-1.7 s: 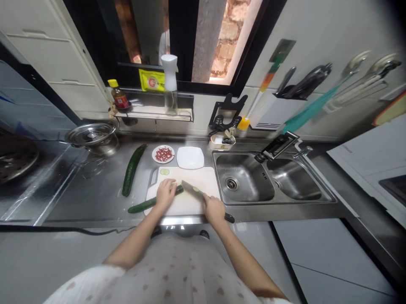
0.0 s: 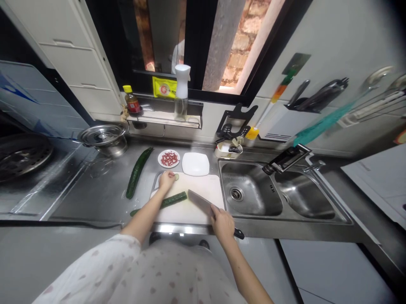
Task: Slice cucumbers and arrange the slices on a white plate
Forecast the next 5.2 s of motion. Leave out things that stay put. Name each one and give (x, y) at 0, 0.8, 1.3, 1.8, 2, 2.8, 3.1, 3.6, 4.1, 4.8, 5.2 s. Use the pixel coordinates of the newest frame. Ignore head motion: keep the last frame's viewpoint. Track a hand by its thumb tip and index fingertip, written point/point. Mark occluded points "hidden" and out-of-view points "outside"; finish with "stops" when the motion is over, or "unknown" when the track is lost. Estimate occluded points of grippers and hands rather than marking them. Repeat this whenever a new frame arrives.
kitchen knife with black handle: (207, 208) (208, 207) (201, 201) (193, 195) (191, 194) (188, 194) (188, 193) (192, 202) (193, 206) (191, 202) (191, 203)
left hand: (175, 177)/(174, 175) (172, 177)/(171, 176) (176, 182)/(176, 182) (183, 196)/(184, 195) stops
right hand: (213, 216)/(212, 205) (213, 216)/(212, 205) (207, 206)/(206, 203) (196, 199)/(196, 202) (194, 200)/(194, 200) (192, 200)/(192, 201) (191, 200)/(191, 199) (196, 210)/(195, 210) (199, 215)/(197, 215) (196, 211)/(195, 210) (196, 211)/(194, 209)

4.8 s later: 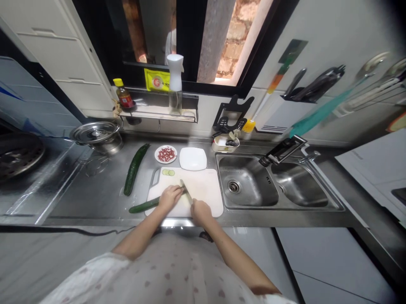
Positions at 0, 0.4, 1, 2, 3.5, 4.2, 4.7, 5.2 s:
right hand: (195, 205)/(193, 204) (194, 204)/(193, 203) (194, 207)/(193, 205) (195, 205)/(193, 205) (192, 201)/(190, 200) stops

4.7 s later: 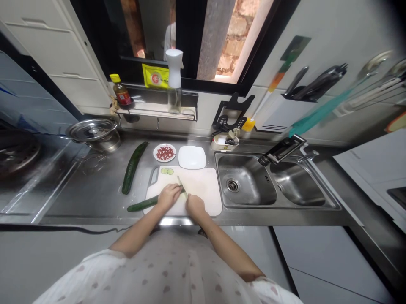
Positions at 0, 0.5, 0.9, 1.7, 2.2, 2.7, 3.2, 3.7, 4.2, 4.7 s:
kitchen knife with black handle: (185, 191) (183, 188) (185, 193) (185, 193) (185, 194) (183, 189) (187, 197) (190, 204) (191, 207) (196, 202)
right hand: (190, 200)/(188, 199) (189, 197)/(187, 196) (191, 202)/(189, 201) (190, 202)/(188, 201) (191, 203)/(189, 201) (189, 197)/(187, 196) (193, 207)/(190, 206) (196, 213)/(194, 211) (198, 218)/(196, 217) (203, 209)/(201, 209)

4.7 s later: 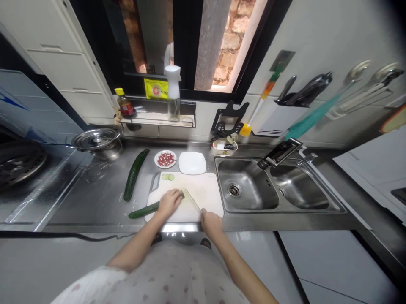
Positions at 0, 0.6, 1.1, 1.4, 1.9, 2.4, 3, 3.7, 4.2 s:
kitchen knife with black handle: (197, 207) (199, 201) (201, 203) (202, 205) (206, 205) (204, 204) (203, 204) (201, 191) (195, 191)
thin cucumber slice: hidden (190, 194) (189, 195) (190, 197) (173, 180) stops
left hand: (181, 197)/(183, 193) (179, 188)/(180, 186) (189, 198)/(190, 193) (189, 197)/(190, 195) (174, 180)/(173, 181) (172, 176)/(172, 173) (173, 178)/(173, 177) (177, 191)/(178, 190) (180, 194)/(181, 193)
right hand: (204, 214)/(203, 215) (207, 206)/(204, 198) (206, 207)/(203, 198) (207, 208)/(204, 200) (213, 212)/(210, 201) (213, 213)/(209, 202) (211, 211)/(208, 202) (204, 197)/(202, 199) (196, 195)/(195, 197)

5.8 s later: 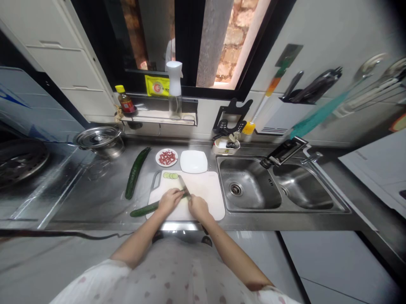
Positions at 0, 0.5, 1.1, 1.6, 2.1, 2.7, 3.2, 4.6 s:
kitchen knife with black handle: (187, 192) (190, 200) (186, 191) (191, 201) (185, 192) (188, 198) (189, 201) (187, 197)
right hand: (192, 199)/(191, 199) (196, 208)/(195, 208) (191, 200)/(190, 199) (196, 210)/(195, 209) (191, 201)/(189, 200) (194, 206)/(192, 206) (195, 210)/(193, 209) (194, 205)/(191, 205)

